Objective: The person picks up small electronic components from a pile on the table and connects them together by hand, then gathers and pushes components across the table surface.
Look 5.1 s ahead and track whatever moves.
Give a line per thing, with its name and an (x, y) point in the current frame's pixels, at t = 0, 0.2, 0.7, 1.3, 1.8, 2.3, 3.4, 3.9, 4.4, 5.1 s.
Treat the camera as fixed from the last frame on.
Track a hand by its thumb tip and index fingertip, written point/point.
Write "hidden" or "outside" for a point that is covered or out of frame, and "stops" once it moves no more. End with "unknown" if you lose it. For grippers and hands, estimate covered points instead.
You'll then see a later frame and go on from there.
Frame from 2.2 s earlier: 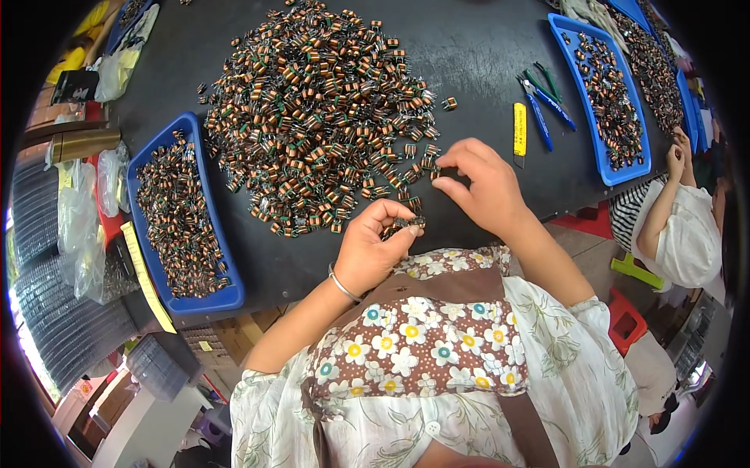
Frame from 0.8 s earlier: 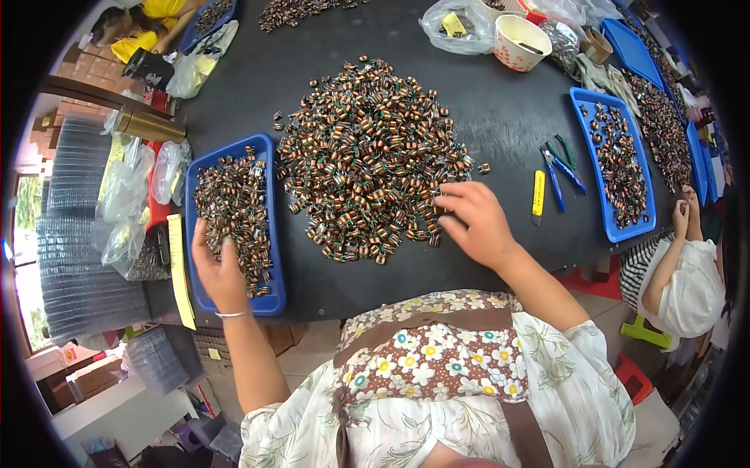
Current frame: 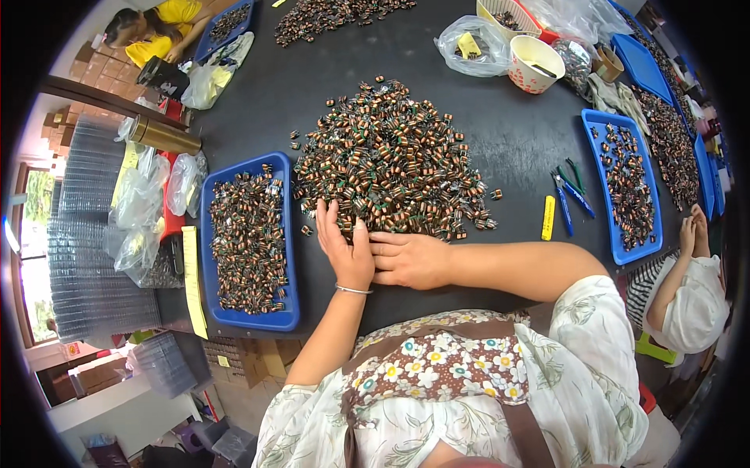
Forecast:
left hand: (359, 224)/(335, 201) (375, 219)/(340, 197) (364, 232)/(335, 203) (329, 200)/(304, 178) (343, 228)/(316, 201) (373, 232)/(342, 204) (436, 354)/(457, 336) outside outside outside
right hand: (392, 279)/(371, 275) (408, 271)/(386, 270) (442, 264)/(420, 253) (464, 240)/(468, 188) (468, 237)/(471, 187) (468, 239)/(468, 197) (524, 330)/(529, 320) unknown

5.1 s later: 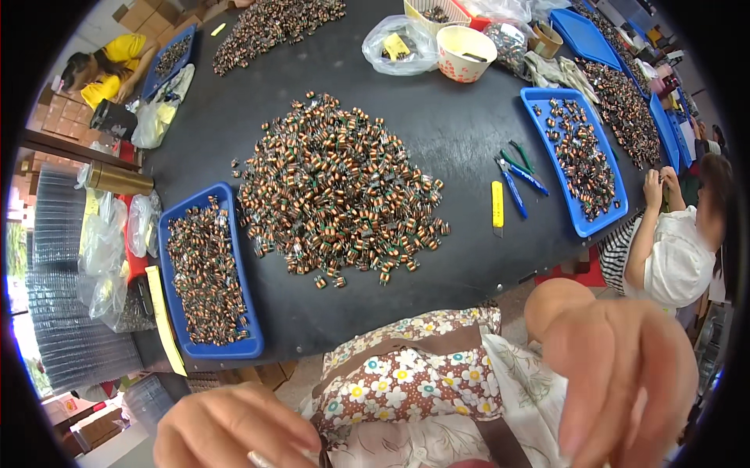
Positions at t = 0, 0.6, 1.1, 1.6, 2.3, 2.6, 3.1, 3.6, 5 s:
right hand: (625, 438)/(636, 450) (456, 234)/(454, 225) (446, 238)/(441, 226) stops

